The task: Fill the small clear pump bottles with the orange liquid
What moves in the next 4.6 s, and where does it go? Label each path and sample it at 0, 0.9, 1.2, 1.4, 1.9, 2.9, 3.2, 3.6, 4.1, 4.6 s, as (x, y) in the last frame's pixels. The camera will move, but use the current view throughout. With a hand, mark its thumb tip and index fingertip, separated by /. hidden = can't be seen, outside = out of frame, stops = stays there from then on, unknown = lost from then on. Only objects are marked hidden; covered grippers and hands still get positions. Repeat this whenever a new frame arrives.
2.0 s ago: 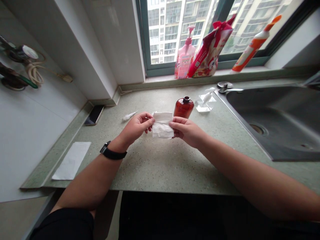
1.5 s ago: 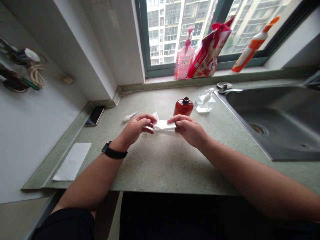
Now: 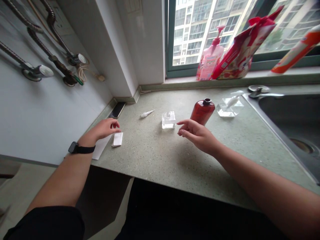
white pump head: (146, 114) (148, 113) (149, 110) (157, 108) (172, 125) (171, 121) (163, 112) (167, 108) (174, 103) (171, 108)
left hand: (121, 134)/(119, 131) (147, 118)/(143, 113) (149, 113)/(148, 110) (158, 114)/(158, 109) (176, 128)/(177, 123) (177, 128)/(174, 121) (170, 118)/(165, 115) (169, 118)/(162, 111) (168, 124)/(164, 110) (170, 128)/(165, 111)
right hand: (178, 132)/(176, 127) (179, 133)/(175, 129) (181, 134)/(175, 129) (181, 131)/(178, 123) (178, 130)/(175, 125) (176, 129)/(176, 122) (168, 117)/(169, 115) (168, 113)/(171, 108) (173, 107)/(175, 104) (171, 112)/(171, 109)

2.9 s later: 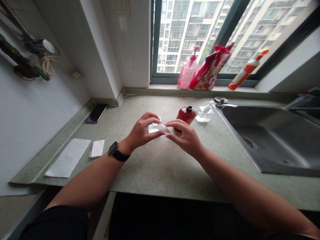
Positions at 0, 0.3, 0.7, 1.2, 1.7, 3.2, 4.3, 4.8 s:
white pump head: (162, 127) (155, 119) (158, 115) (163, 109) (160, 114) (158, 121) stops
left hand: (166, 134)/(162, 126) (160, 124)/(154, 120) (158, 124)/(150, 116) (155, 129)/(151, 115) (158, 133)/(152, 116) stops
right hand: (165, 135)/(165, 127) (158, 123)/(158, 121) (157, 119)/(159, 114) (162, 112)/(162, 109) (158, 117)/(158, 114) (156, 126)/(157, 121) (155, 125)/(158, 121) (156, 123)/(155, 120)

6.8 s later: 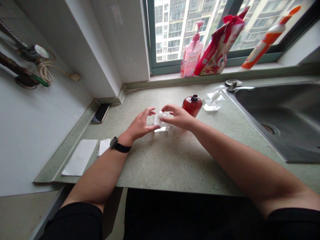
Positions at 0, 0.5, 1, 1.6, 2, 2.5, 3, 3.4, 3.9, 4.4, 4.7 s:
right hand: (158, 120)/(158, 114) (158, 121)/(157, 115) (157, 121)/(156, 115) (163, 104)/(159, 114) (164, 103)/(160, 114) (164, 105)/(159, 114) (159, 110)/(159, 117) (156, 118)/(154, 117) stops

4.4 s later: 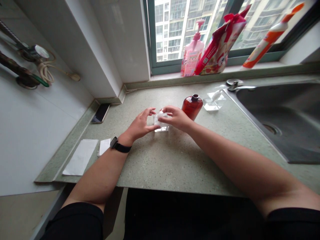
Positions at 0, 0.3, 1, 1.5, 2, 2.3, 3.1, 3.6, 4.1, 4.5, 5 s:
white pump head: (161, 115) (160, 115) (160, 114) (160, 115) (158, 113) (173, 95) (253, 80) (235, 97) (228, 100) (227, 100) (225, 104)
small clear square bottle: (162, 124) (161, 124) (161, 123) (158, 122) (156, 123) (166, 109) (242, 97) (227, 109) (221, 110) (221, 110) (222, 112)
left hand: (160, 128)/(157, 110) (161, 128)/(157, 110) (162, 127)/(157, 111) (165, 128)/(156, 111) (138, 108)/(142, 100) (140, 107)/(141, 102) (148, 112)/(146, 106) (152, 117)/(153, 116) stops
right hand: (157, 119)/(159, 116) (157, 119)/(158, 116) (156, 118)/(158, 115) (157, 117)/(159, 114) (154, 118)/(157, 113) (167, 103)/(169, 97) (234, 89)/(244, 85) (226, 102)/(233, 101) (220, 105)/(227, 103) (219, 104)/(226, 103) (233, 93)/(241, 89)

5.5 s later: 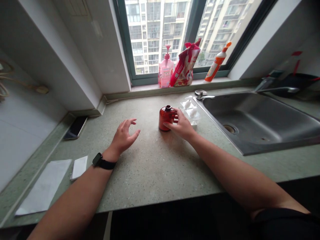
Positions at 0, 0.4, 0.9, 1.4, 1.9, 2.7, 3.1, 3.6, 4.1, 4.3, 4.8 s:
bottle of orange liquid: (166, 119) (153, 126) (146, 128) (145, 128) (145, 128) stops
small black bottle cap: hidden hidden hidden (167, 121) (166, 123) (164, 121) (159, 124) (158, 126) stops
left hand: (138, 130)/(137, 121) (150, 138)/(143, 119) (150, 138)/(143, 121) (149, 137)/(141, 122) (149, 139)/(141, 122) (146, 138)/(142, 123) (147, 138)/(143, 124) stops
right hand: (163, 124)/(168, 111) (152, 132)/(156, 116) (160, 121)/(158, 116) (168, 124)/(162, 120) (164, 126)/(165, 123) (163, 124)/(161, 120) (160, 127)/(156, 122) (161, 128)/(156, 125) (160, 130)/(159, 126) (162, 131)/(157, 124) (162, 130)/(159, 127)

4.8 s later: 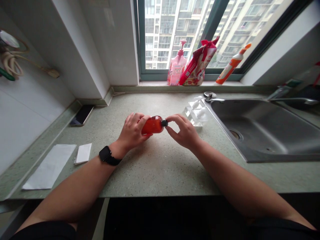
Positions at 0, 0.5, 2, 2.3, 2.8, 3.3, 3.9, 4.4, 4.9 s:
bottle of orange liquid: (151, 125) (152, 126) (157, 124) (171, 117) (183, 107) (180, 110) stops
small black bottle cap: (165, 123) (165, 124) (170, 121) (183, 110) (195, 96) (187, 100) stops
left hand: (151, 133)/(151, 118) (151, 133)/(151, 118) (156, 136)/(153, 115) (154, 134)/(152, 114) (149, 131)/(152, 117) (150, 132)/(153, 119) (150, 130)/(153, 119) (149, 127)/(141, 135) (153, 136)/(144, 142)
right hand: (168, 127)/(166, 124) (166, 129)/(164, 121) (171, 123)/(168, 118) (181, 114)/(181, 109) (193, 97)/(195, 95) (187, 99)/(188, 99) (196, 99)/(198, 93) (162, 134)/(166, 137) (158, 140)/(168, 144)

